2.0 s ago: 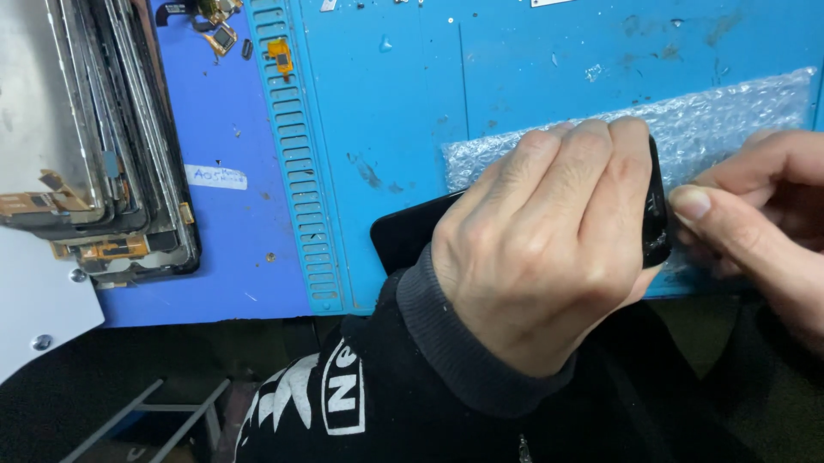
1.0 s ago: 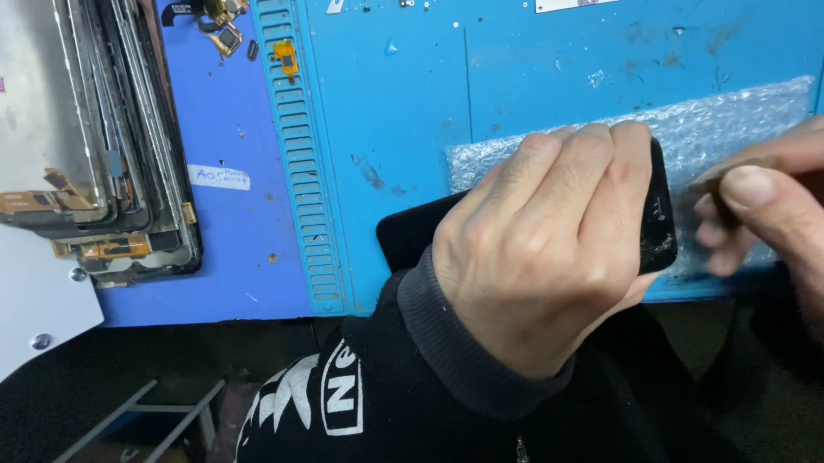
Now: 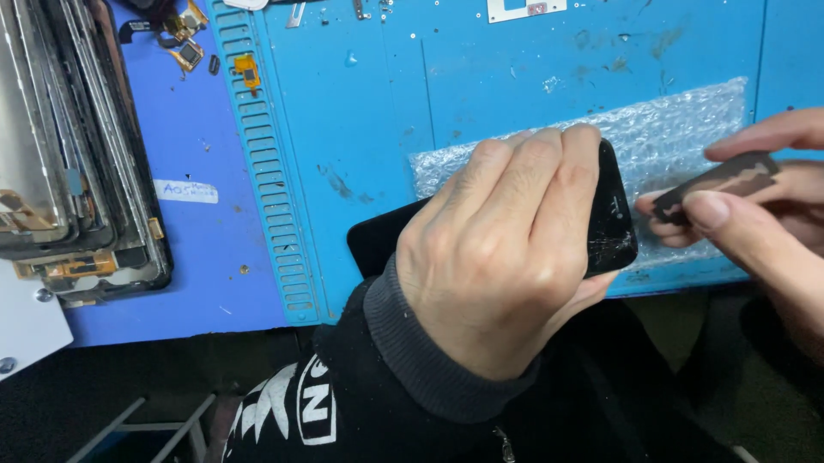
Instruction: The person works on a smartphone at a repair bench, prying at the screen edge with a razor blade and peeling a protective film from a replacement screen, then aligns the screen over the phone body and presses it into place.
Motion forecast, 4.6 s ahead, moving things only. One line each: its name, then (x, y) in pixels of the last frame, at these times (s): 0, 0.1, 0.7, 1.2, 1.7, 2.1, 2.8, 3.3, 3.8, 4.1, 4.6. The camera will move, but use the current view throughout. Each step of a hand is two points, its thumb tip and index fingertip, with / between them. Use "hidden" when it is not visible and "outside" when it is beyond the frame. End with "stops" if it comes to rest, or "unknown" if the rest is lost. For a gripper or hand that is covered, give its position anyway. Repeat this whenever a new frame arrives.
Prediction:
double-edge razor blade: (715, 186) (696, 179) (700, 174) (696, 164) (689, 168) (658, 184) (675, 166) (673, 165) (678, 164) (674, 155) (718, 156)
left hand: (635, 250)/(581, 136) (631, 245)/(579, 142) (576, 203)/(573, 148) (553, 182)/(572, 145) (564, 181)/(573, 149) (563, 188)/(571, 151) (565, 183)/(571, 165) (562, 183)/(571, 159) (562, 182)/(571, 159) (559, 182)/(568, 160) (567, 185)/(572, 166)
right hand: (704, 194)/(708, 143) (691, 191)/(708, 112) (679, 196)/(676, 187) (681, 183)/(699, 164) (679, 192)/(702, 168) (640, 202)/(662, 180) (660, 194)/(680, 171) (662, 189)/(683, 160) (663, 182)/(679, 164) (662, 174)/(681, 153) (709, 173)/(708, 189)

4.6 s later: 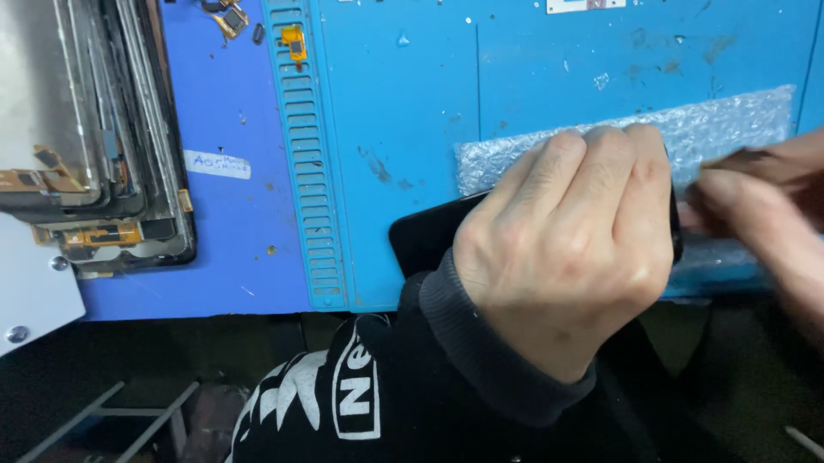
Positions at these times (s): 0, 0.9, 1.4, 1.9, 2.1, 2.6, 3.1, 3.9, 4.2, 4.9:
cracked black smartphone screen: (536, 224) (555, 209) (555, 207) (551, 211) (550, 210) (546, 210) (543, 210) (535, 215) (538, 217) (538, 222)
double-edge razor blade: (738, 165) (718, 202) (704, 189) (700, 186) (701, 189) (693, 187) (689, 183) (690, 176) hidden hidden
left hand: (610, 180)/(618, 161) (679, 249)/(661, 116) (696, 227)/(641, 118) (662, 194)/(629, 131) (647, 181)/(634, 129) (603, 179)/(628, 132) (606, 180)/(623, 130) (602, 180)/(620, 134) (617, 183)/(624, 128) (616, 190)/(624, 143)
right hand: (728, 180)/(724, 197) (734, 209)/(721, 174) (708, 206)/(706, 179) (703, 197)/(718, 189) (703, 205)/(718, 197) (695, 203)/(716, 188) (687, 204)/(705, 191) (687, 191)/(700, 183) (682, 185)/(693, 182) (680, 190)/(691, 194)

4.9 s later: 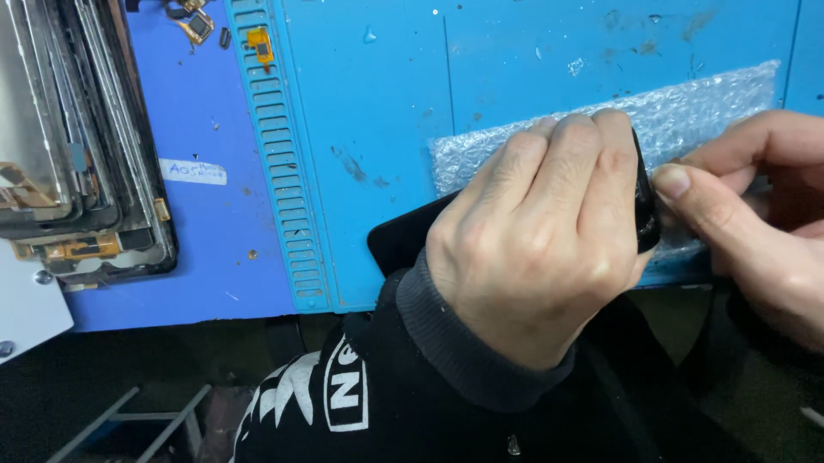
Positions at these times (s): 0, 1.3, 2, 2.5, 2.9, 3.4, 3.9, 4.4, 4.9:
cracked black smartphone screen: (514, 219) (515, 218) (538, 250) (538, 238) (555, 241) (556, 226) (557, 230) (580, 238) (604, 255)
double-edge razor blade: hidden hidden (698, 188) (721, 177) (754, 193) (803, 151) outside outside outside
left hand: (591, 183)/(596, 135) (572, 176)/(597, 134) (671, 305)/(653, 108) (527, 318)/(476, 160) (474, 328)/(493, 178) (404, 298)/(494, 173) (466, 298)/(530, 176) (508, 276)/(578, 210) (525, 300)/(581, 216)
right hand: (664, 180)/(676, 183) (672, 184)/(680, 181) (689, 199)/(679, 156) (702, 182)/(698, 137) (794, 157)/(722, 127) (748, 266)/(751, 84) (775, 271)/(808, 102) (776, 302)/(746, 295) (804, 317)/(783, 285)

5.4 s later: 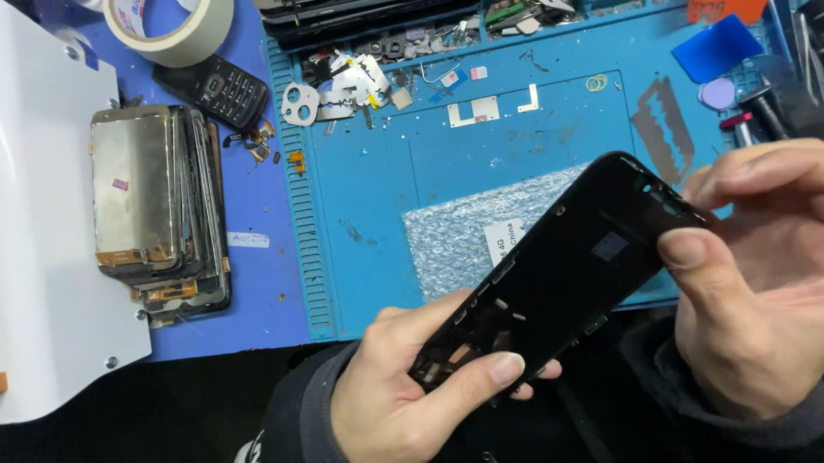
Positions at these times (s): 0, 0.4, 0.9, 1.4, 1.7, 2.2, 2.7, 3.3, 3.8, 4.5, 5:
cracked black smartphone screen: (556, 280) (571, 293) (551, 342) (565, 349) (573, 350) (582, 351) (570, 347) (561, 339) (568, 337) (572, 327) (547, 323)
double-edge razor blade: (663, 130) (636, 127) (559, 198) (555, 200) (557, 203) (557, 207) (545, 206) (534, 198) (531, 197) (536, 187) (536, 181)
left hand: (492, 360)/(530, 315) (533, 405)/(541, 263) (481, 263)/(491, 218) (481, 265)/(502, 250) (477, 259)/(502, 256) (482, 264)/(510, 239) (481, 262)/(504, 230) (478, 257)/(500, 217) (476, 256)/(496, 218) (479, 277)/(492, 215) (475, 290)/(495, 230)
right hand: (677, 241)/(704, 231) (709, 215)/(715, 208) (668, 262)/(668, 251) (669, 248)/(666, 240) (678, 250)/(673, 240) (680, 250)/(669, 253) (671, 247)/(652, 262) (660, 236)/(651, 254) (655, 223)/(642, 247) (658, 215)/(635, 236) (644, 227)/(636, 246)

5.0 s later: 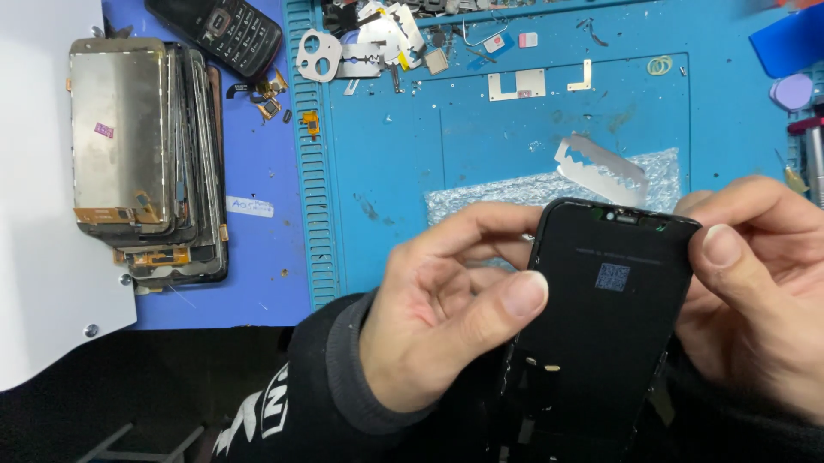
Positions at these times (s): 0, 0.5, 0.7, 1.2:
cracked black smartphone screen: (595, 329) (585, 319) (553, 311) (520, 247)
double-edge razor blade: (601, 170) (626, 140) (676, 146) (741, 223)
left hand: (531, 290)/(550, 222) (497, 423)/(598, 301) (517, 415)/(552, 285) (473, 311)/(436, 171)
right hand: (714, 232)/(697, 252) (723, 222)/(705, 241) (704, 241)/(672, 207) (655, 281)/(640, 198)

